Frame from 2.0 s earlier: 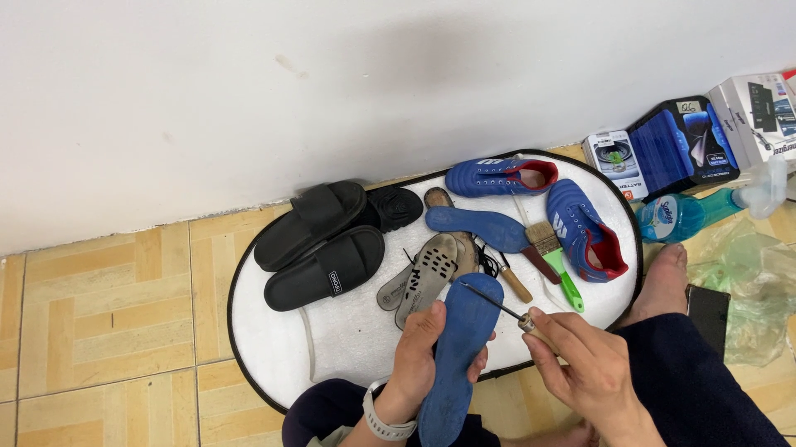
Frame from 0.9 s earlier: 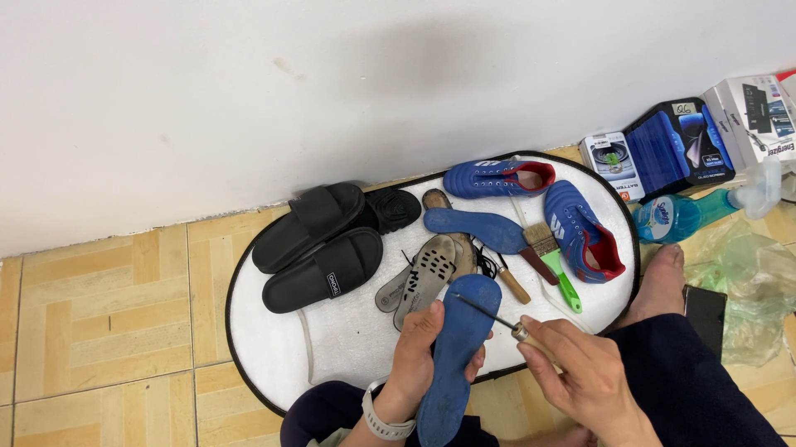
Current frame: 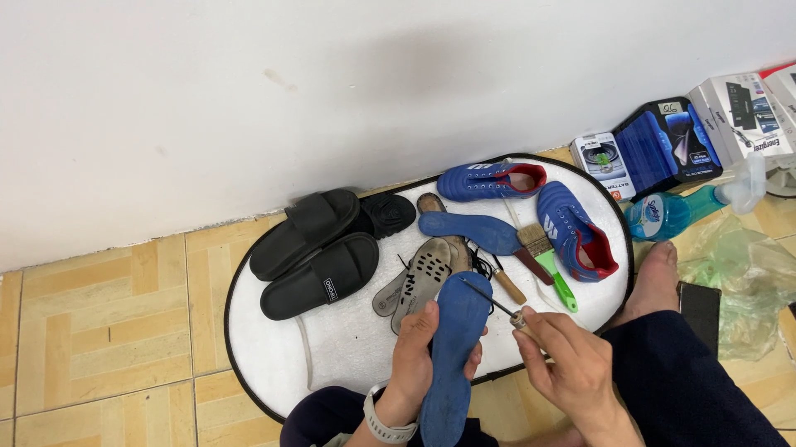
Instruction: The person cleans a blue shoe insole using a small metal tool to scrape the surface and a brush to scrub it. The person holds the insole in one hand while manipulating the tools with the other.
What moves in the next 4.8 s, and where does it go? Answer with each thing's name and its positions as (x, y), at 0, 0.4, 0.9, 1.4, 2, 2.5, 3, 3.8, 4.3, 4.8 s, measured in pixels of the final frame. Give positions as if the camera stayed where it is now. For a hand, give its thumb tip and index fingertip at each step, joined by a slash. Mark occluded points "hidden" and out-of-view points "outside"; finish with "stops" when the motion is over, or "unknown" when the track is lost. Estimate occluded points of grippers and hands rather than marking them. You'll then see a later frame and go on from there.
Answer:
blue shoe insole: (454, 355) (453, 355) (451, 353) (451, 354) (446, 353) (439, 346) (439, 345) (443, 346) (442, 347) (449, 356)
metal awl with wooden handle: (517, 319) (521, 321) (503, 319) (527, 306) (537, 319) (514, 345) (485, 350) (483, 343) (483, 353) (491, 354)
left hand: (429, 299)/(473, 322) (426, 299)/(473, 322) (425, 297)/(473, 322) (422, 298)/(468, 314) (414, 296)/(465, 318) (395, 303)/(453, 307) (395, 312)/(448, 308) (397, 318)/(452, 310) (402, 316)/(455, 326) (402, 327)/(458, 323)
right hand: (523, 332)/(527, 312) (523, 333)/(531, 318) (507, 332)/(512, 312) (528, 315)/(538, 302) (542, 329)/(546, 316) (516, 359)/(527, 346) (485, 365)/(496, 351) (484, 359)/(496, 342) (483, 369)/(494, 350) (492, 371)/(501, 350)

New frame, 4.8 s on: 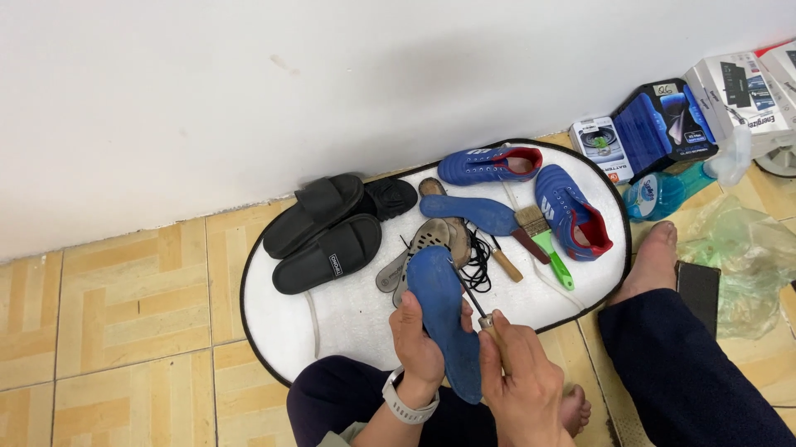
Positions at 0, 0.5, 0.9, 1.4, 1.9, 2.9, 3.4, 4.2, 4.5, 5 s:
blue shoe insole: (445, 322) (452, 344) (450, 347) (445, 350) (447, 343) (446, 312) (449, 314) (441, 313) stops
metal awl with wooden handle: (486, 322) (494, 350) (492, 349) (493, 365) (492, 347) (494, 326) (497, 327) (490, 326) (496, 330) (486, 325)
left hand: (400, 294)/(454, 292) (408, 320)/(460, 327) (402, 327)/(460, 328) (398, 333)/(457, 329) (401, 324)/(461, 320) (402, 288)/(456, 282) (405, 290)/(459, 286) (399, 288)/(450, 281) (394, 285)/(440, 273) (399, 290)/(453, 297)
right hand: (487, 338)/(496, 318) (494, 369)/(508, 356) (493, 369)/(507, 351) (492, 379)/(506, 363) (494, 363)/(507, 345) (496, 340)/(507, 329) (498, 340)/(508, 328) (493, 340)/(505, 325) (494, 347)/(508, 334) (487, 339)/(501, 325)

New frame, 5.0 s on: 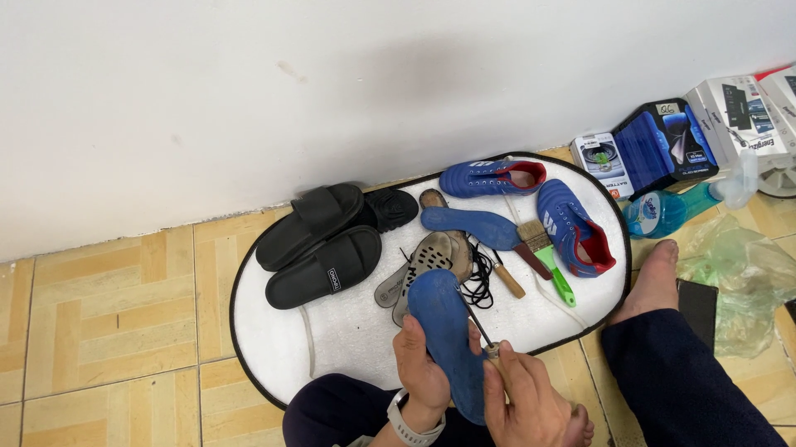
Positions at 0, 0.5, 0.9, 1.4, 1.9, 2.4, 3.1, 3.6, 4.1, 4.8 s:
blue shoe insole: (449, 344) (451, 345) (451, 345) (449, 346) (454, 348) (453, 349) (456, 357) stops
metal awl with wooden handle: (491, 351) (494, 355) (495, 352) (490, 359) (508, 337) (487, 320) (527, 314) (539, 314) (522, 310) (514, 315)
left hand: (405, 318)/(461, 326) (408, 318)/(462, 328) (410, 319)/(463, 329) (407, 319)/(460, 329) (413, 321)/(459, 312) (409, 312)/(458, 314) (411, 308)/(462, 313) (414, 308)/(467, 315) (419, 307)/(472, 318) (420, 307)/(474, 320)
right hand: (492, 366)/(507, 351) (494, 371)/(509, 354) (497, 368)/(509, 351) (493, 378)/(503, 360) (507, 355)/(521, 339) (496, 336)/(490, 304) (534, 328)/(536, 304) (547, 328)/(550, 308) (530, 322)/(533, 308) (524, 326)/(523, 307)

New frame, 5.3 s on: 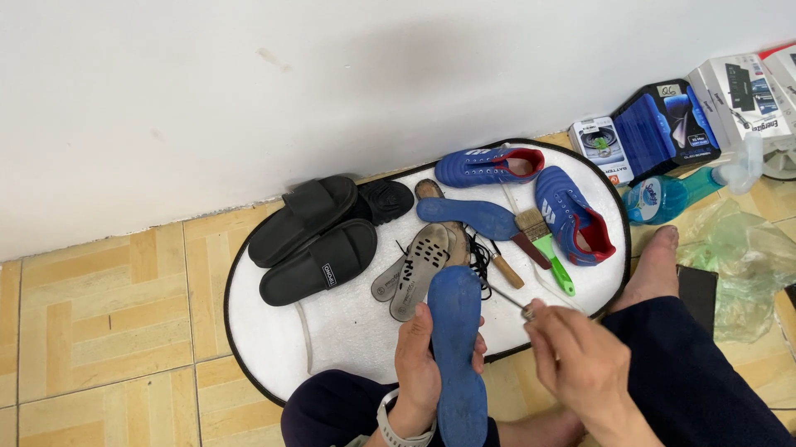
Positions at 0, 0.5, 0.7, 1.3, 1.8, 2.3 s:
metal awl with wooden handle: (527, 312) (496, 371) (487, 370) (481, 367) (484, 372) (492, 364)
left hand: (415, 302)/(473, 317) (398, 310)/(460, 306) (398, 313)/(465, 310) (397, 315)/(457, 306) (404, 317)/(466, 311) (407, 322)/(466, 315)
right hand: (536, 323)/(539, 312) (499, 400)/(515, 393) (488, 398)/(503, 384) (482, 393)/(491, 377) (485, 395)/(495, 386) (494, 389)/(503, 377)

